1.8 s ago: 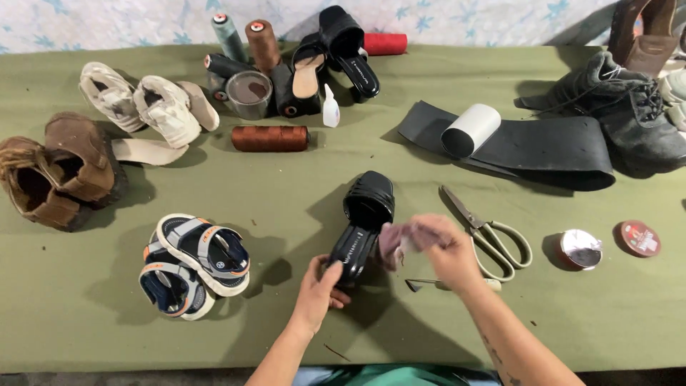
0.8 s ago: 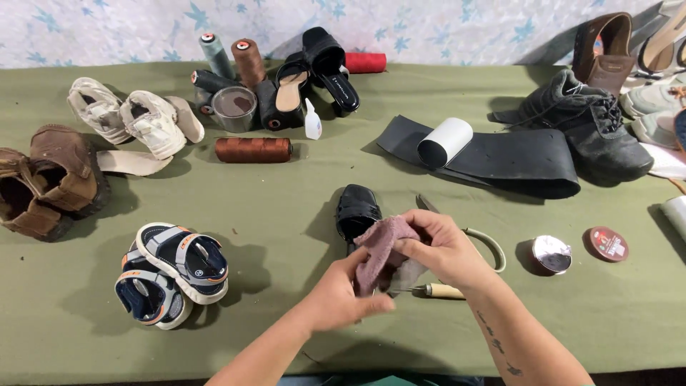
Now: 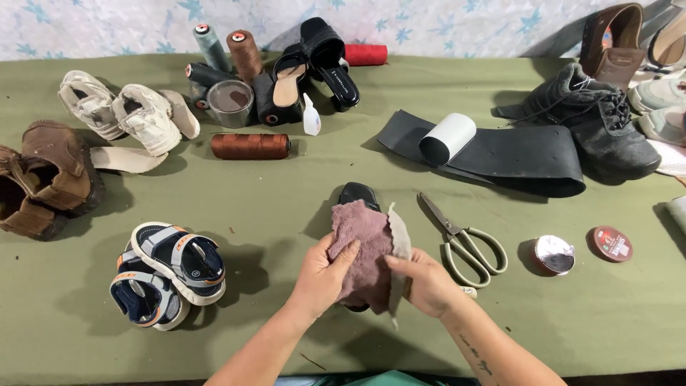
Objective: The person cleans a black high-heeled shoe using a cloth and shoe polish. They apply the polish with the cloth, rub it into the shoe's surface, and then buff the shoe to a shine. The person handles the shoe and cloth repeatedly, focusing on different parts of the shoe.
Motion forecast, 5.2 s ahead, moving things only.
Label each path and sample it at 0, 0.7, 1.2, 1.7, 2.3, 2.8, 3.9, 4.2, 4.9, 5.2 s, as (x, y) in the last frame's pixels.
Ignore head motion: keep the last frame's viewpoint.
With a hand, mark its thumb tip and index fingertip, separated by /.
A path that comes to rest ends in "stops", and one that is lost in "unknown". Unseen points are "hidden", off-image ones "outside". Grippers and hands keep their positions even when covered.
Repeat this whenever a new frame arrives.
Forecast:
pink and beige polishing cloth: (368, 255) (427, 223) (355, 237) (345, 248) (342, 250) (343, 245) (355, 273) (341, 235) (334, 229) (330, 210)
left hand: (357, 243)/(364, 235) (336, 236)/(340, 228) (369, 307)/(352, 289) (368, 302)/(352, 282) (362, 308)/(352, 288) (362, 307)/(351, 288) (349, 303)/(331, 274) (365, 307)/(320, 265) (368, 304)/(339, 270) (368, 302)/(341, 272)
right hand: (387, 260)/(375, 264) (467, 218)/(457, 206) (325, 262)/(344, 225) (321, 273)/(343, 230) (332, 263)/(341, 227) (328, 262)/(331, 250) (343, 322)/(331, 301) (334, 259)/(334, 235) (348, 250)/(338, 234) (332, 219)/(333, 189)

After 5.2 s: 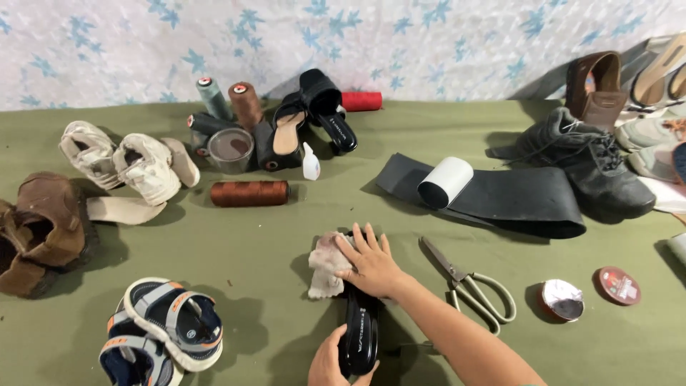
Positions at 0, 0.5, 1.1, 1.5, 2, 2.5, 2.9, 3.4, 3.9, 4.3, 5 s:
pink and beige polishing cloth: (333, 263) (344, 288) (347, 277) (362, 247) (345, 231) (353, 254) (357, 294) (359, 255) (360, 249) (348, 268) (342, 274)
right hand: (336, 273)/(336, 240) (361, 297)/(350, 278) (373, 273)/(352, 257) (351, 272)/(347, 253) (343, 236)/(358, 235) (349, 263)/(358, 266) (366, 309)/(380, 312) (360, 269)/(365, 249) (359, 259)/(372, 263) (365, 262)/(376, 272) (340, 272)/(355, 277)

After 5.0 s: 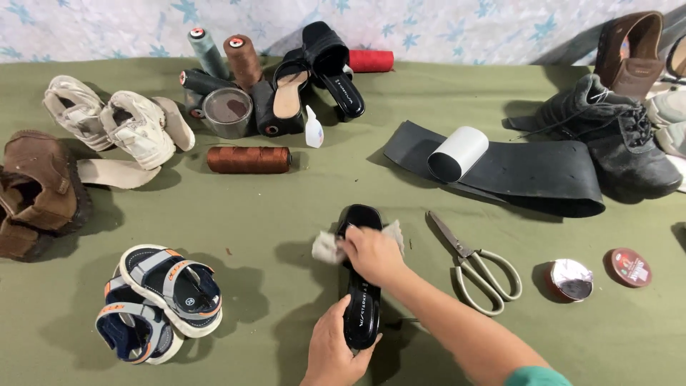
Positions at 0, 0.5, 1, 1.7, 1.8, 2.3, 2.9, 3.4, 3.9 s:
black high-heeled sandal: (361, 276) (361, 276) (362, 278) (360, 269) (360, 275) (359, 273) (358, 273) (332, 272) (331, 268)
pink and beige polishing cloth: (343, 244) (361, 218) (345, 249) (359, 286) (349, 261) (365, 266) (359, 291) (407, 221) (326, 282)
left hand: (378, 337)/(346, 298) (379, 338)/(347, 299) (378, 339)/(346, 299) (372, 343)/(340, 302) (376, 341)/(349, 303) (366, 342)/(342, 299) (365, 339)/(340, 301) (301, 309)/(303, 291) (292, 301)/(299, 281)
right hand: (341, 242)/(357, 248) (348, 232)/(360, 209) (353, 261)/(345, 238) (358, 350)/(365, 295) (344, 306)/(360, 259) (337, 335)/(368, 271) (367, 312)/(366, 306) (411, 217)/(412, 229) (331, 301)/(319, 277)

